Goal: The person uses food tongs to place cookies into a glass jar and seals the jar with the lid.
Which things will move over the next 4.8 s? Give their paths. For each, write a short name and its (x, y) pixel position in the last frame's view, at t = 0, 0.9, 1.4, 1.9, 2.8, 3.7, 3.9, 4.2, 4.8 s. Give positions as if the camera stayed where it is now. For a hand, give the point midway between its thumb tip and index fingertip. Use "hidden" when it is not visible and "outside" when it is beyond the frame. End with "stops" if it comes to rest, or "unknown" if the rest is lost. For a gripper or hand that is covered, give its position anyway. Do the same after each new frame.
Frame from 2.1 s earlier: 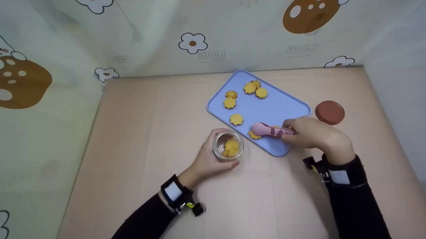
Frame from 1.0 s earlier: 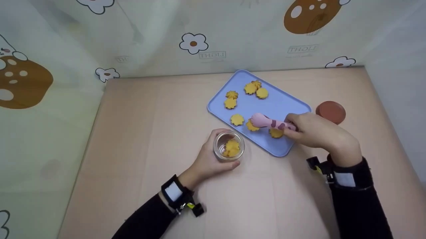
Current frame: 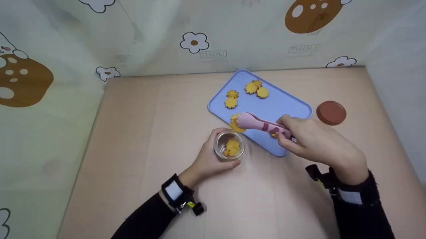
pink food tongs: (264, 126) (252, 140) (250, 143) (251, 144) (259, 138) (300, 124) (298, 125) (296, 128) (293, 132)
yellow flower-shaped cookie: (238, 125) (227, 143) (226, 146) (226, 147) (227, 151) stops
right hand: (277, 136) (266, 147) (262, 149) (263, 150) (270, 144) (307, 132) (306, 133) (302, 135) (300, 139)

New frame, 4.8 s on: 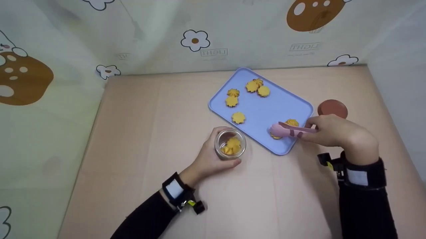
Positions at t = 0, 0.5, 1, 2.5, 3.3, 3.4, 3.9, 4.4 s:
pink food tongs: (294, 131) (292, 130) (288, 122) (255, 139) (251, 142) stops
yellow flower-shaped cookie: (276, 133) (276, 133) (270, 125) (233, 143) (231, 145) (231, 145) hidden hidden
right hand: (301, 137) (297, 135) (296, 130) (269, 148) (265, 149) stops

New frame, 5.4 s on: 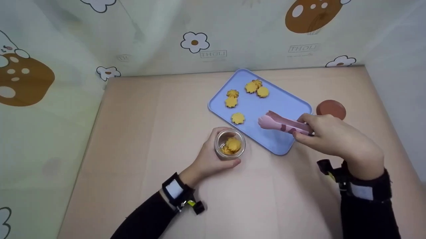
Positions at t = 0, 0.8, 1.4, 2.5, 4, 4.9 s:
pink food tongs: (286, 124) (264, 117) (256, 118) (258, 109) (257, 132) (251, 140)
yellow flower-shaped cookie: (238, 118) (238, 118) (237, 119) (241, 107) (231, 140) (229, 147)
right hand: (293, 134) (272, 124) (263, 125) (264, 117) (267, 139) (264, 145)

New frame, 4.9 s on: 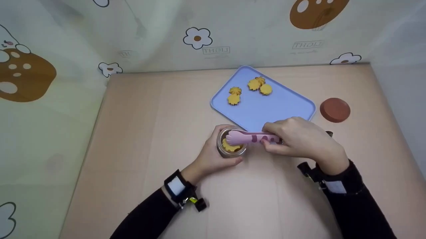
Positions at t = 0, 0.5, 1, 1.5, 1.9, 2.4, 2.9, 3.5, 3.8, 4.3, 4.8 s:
pink food tongs: (254, 137) (256, 135) (264, 129) (278, 122) (306, 118) (313, 122) (312, 124) (306, 123) stops
yellow swirl cookie: hidden hidden hidden hidden (294, 124) (294, 124) (294, 122) (287, 121) (285, 121) stops
right hand: (267, 142) (267, 141) (275, 136) (289, 130) (316, 126) (321, 130) (322, 132) (314, 130) stops

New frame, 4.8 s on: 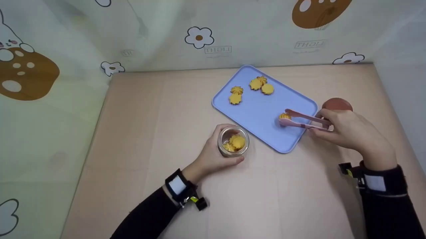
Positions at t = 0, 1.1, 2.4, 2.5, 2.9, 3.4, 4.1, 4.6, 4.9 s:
pink food tongs: (306, 121) (304, 115) (264, 135) (264, 135) (265, 135) (266, 135) (289, 90) (288, 86) (284, 90)
yellow swirl cookie: (285, 118) (282, 111) (242, 133) (241, 133) (235, 135) stops
right hand: (313, 129) (312, 125) (272, 143) (271, 143) (272, 142) (272, 142) (294, 99) (292, 93) (287, 97)

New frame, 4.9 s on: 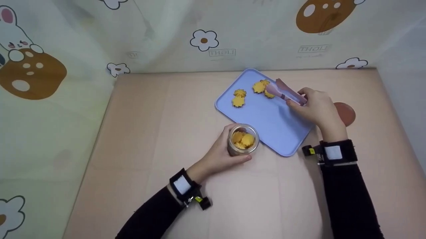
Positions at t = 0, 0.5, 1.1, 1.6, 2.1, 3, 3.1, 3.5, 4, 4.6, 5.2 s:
pink food tongs: (287, 94) (285, 95) (284, 97) (283, 97) (286, 94) (284, 93) (281, 100) (276, 116) (266, 127) (263, 133) (263, 132)
round yellow cookie: (270, 93) (270, 93) (269, 94) (268, 94) (270, 92) (258, 92) (255, 101) (248, 120) (241, 134) (242, 139) (243, 141)
right hand: (290, 100) (289, 101) (287, 104) (286, 105) (290, 103) (290, 104) (288, 109) (285, 125) (276, 134) (272, 138) (272, 137)

